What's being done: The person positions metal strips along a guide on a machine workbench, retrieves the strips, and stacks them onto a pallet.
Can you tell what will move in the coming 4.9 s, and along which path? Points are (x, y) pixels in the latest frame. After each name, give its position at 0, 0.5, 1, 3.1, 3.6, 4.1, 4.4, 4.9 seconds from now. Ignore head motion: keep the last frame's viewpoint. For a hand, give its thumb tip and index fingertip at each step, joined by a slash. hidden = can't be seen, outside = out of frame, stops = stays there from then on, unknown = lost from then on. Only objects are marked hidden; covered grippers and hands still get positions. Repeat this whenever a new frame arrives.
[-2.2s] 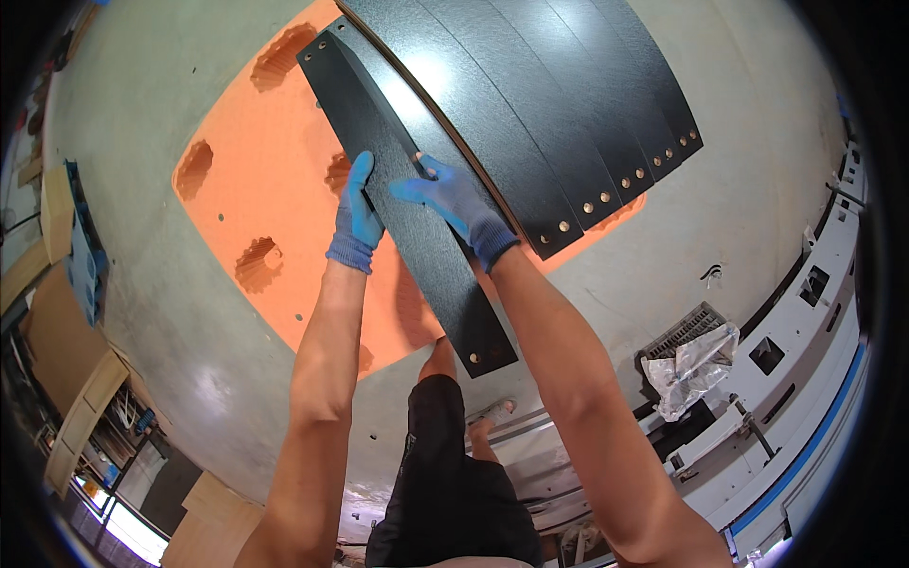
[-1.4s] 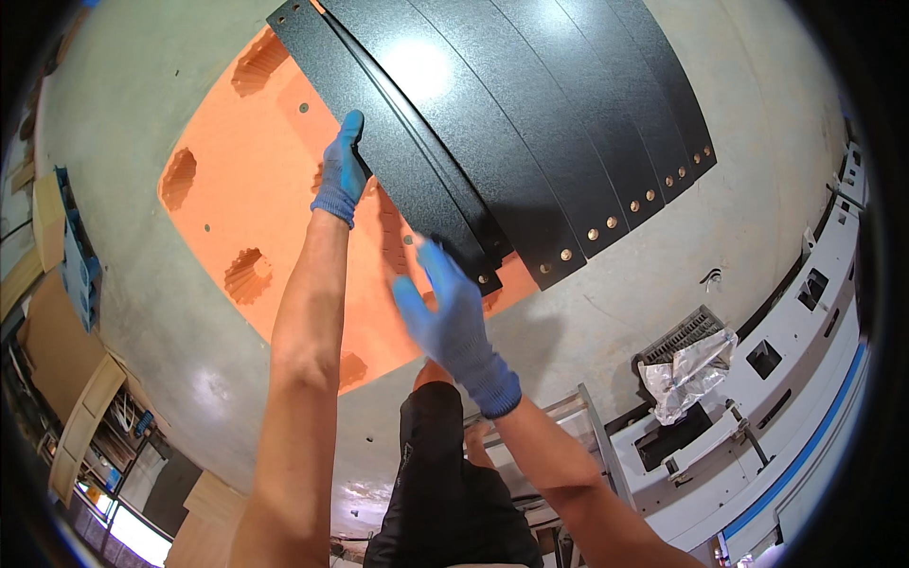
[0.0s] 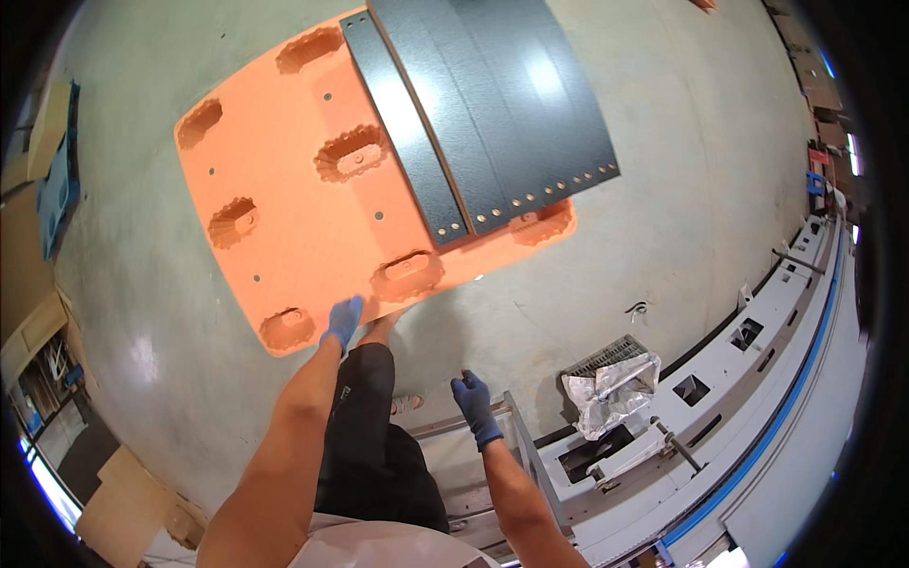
left hand: (356, 294)/(355, 303) (361, 359)/(361, 366) (387, 402)/(376, 391) (432, 431)/(425, 433) (431, 425)/(424, 420) (431, 424)/(422, 424) stops
right hand: (453, 378)/(460, 367) (469, 461)/(476, 449) (488, 555)/(498, 553) (453, 555)/(461, 559) stops

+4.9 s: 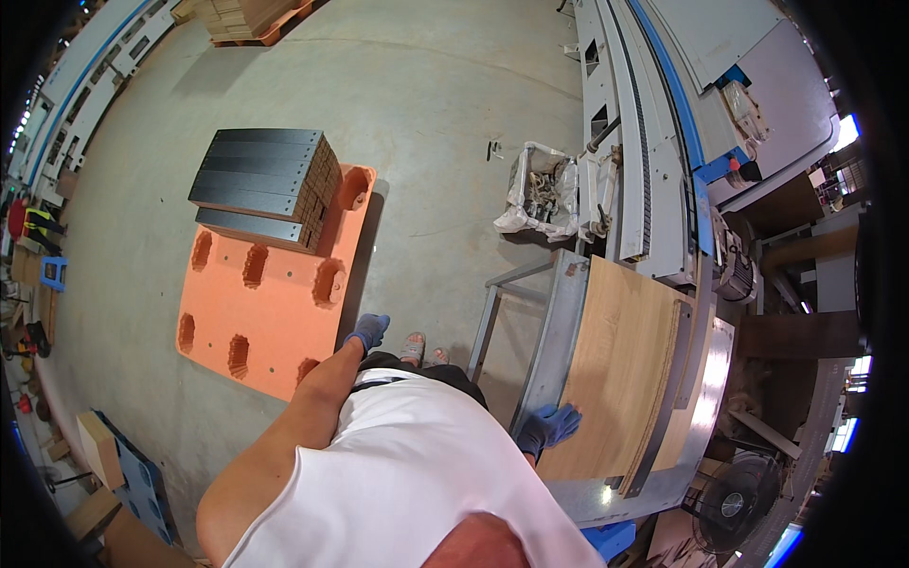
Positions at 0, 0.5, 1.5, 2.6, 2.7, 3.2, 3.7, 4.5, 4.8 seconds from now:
left hand: (387, 319)/(387, 325) (389, 320)/(388, 325) (389, 321)/(389, 327) (390, 323)/(389, 330) (391, 323)/(389, 329) (392, 323)/(390, 330) (365, 337)/(367, 332) (402, 295)/(398, 295) (413, 309)/(411, 305)
right hand: (557, 408)/(573, 403) (557, 408)/(572, 404) (556, 408)/(572, 403) (554, 408)/(572, 404) (554, 409)/(572, 405) (555, 410)/(572, 406) (548, 408)/(563, 405) (540, 405)/(557, 401) (536, 404)/(553, 399)

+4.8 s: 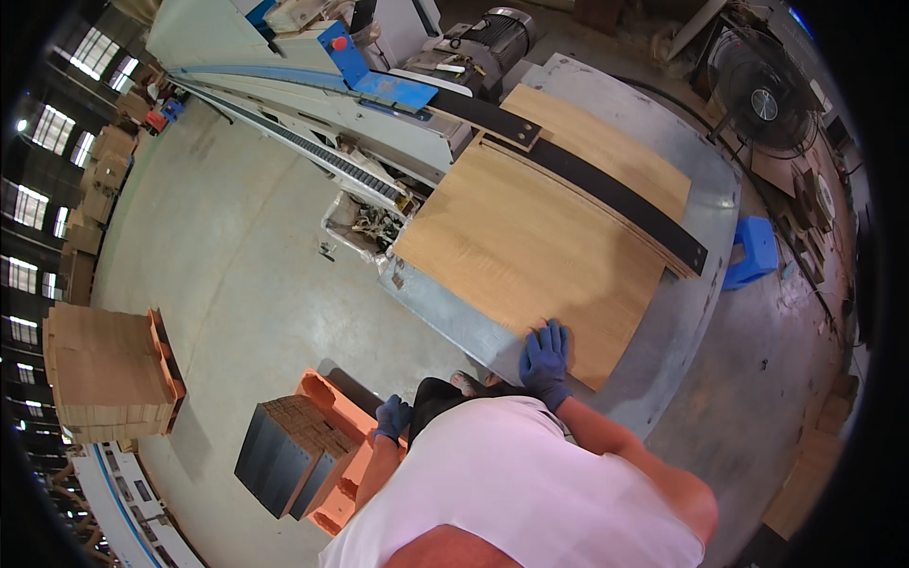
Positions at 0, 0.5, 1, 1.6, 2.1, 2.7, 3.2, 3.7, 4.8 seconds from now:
left hand: (413, 410)/(409, 409) (405, 389)/(403, 397) (398, 381)/(396, 389) (401, 386)/(397, 396) (403, 384)/(400, 392) (404, 386)/(403, 393) (407, 388)/(404, 396) (405, 388)/(407, 395) (402, 371)/(405, 375)

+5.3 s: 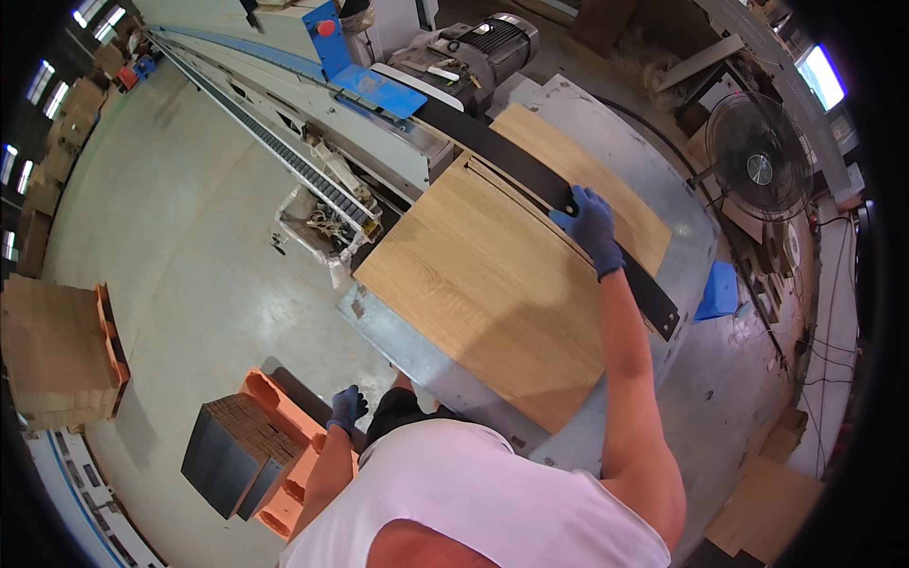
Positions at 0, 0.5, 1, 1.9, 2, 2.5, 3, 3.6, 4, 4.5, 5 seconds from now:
second bundle of black strips: (571, 227) (559, 213) (567, 215) (519, 304) (509, 338) (482, 379) (489, 366) (510, 326) stops
left hand: (359, 387)/(357, 391) (367, 380)/(371, 386) (361, 393)/(365, 397) (346, 363)/(354, 364) (340, 348)/(353, 348) (354, 342)/(374, 350) (360, 312)/(374, 320) (403, 238)/(427, 234) (412, 244)/(437, 245) (418, 253)/(441, 246) (425, 256)/(444, 244)
right hand: (557, 214)/(578, 189) (623, 276)/(640, 245) (580, 242)/(594, 207) (530, 314)/(533, 281) (515, 347)/(515, 309) (503, 393)/(496, 350) (516, 386)/(494, 335) (515, 361)/(532, 314) (532, 374)/(550, 324) (537, 375)/(554, 325) (541, 373)/(555, 320)

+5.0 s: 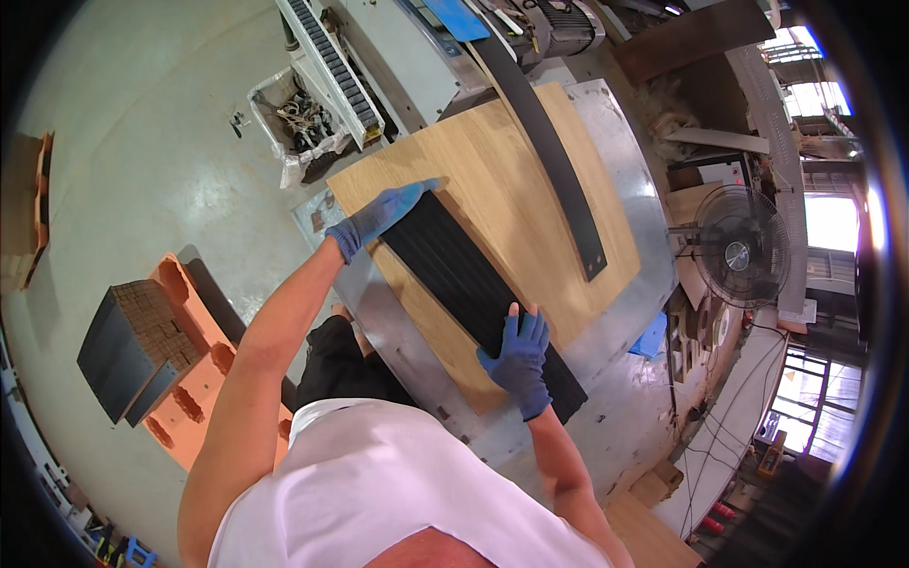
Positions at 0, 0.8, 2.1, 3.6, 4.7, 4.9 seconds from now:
second bundle of black strips: (480, 294) (472, 291) (184, 414) (162, 407) (164, 394) (161, 397)
left hand: (416, 190)/(436, 184) (311, 234)/(340, 223) (184, 426)/(184, 413) (151, 420)/(153, 410) (149, 409)/(156, 398) (147, 413)/(152, 402)
right hand: (485, 350)/(520, 304) (486, 344)/(512, 302) (176, 419)/(169, 399) (173, 396)/(176, 378) (188, 367)/(193, 362) (184, 378)/(188, 370)

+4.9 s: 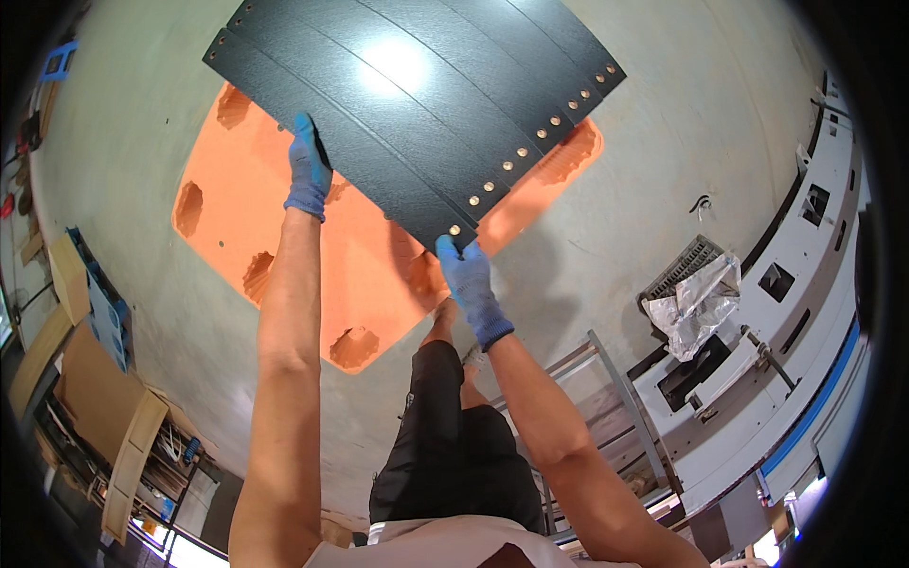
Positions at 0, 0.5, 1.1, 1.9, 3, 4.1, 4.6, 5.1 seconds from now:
second bundle of black strips: (347, 139) (354, 149) (379, 151) (379, 139) (399, 179) stops
single black strip with holes: hidden hidden (359, 162) (341, 158) (351, 210) (353, 193) (320, 190) (320, 190)
left hand: (297, 114)/(322, 108) (286, 108)/(311, 102) (278, 106)/(300, 103) (276, 106)/(296, 103) (341, 175)/(335, 159) (359, 157)/(332, 146) (405, 291)/(406, 298) (386, 332)/(387, 335)
right hand: (439, 237)/(447, 230) (427, 245)/(439, 232) (441, 238)/(450, 219) (444, 218)/(446, 205) (486, 307)/(483, 297) (469, 299)/(470, 287) (505, 326)/(504, 315) (548, 394)/(553, 380)

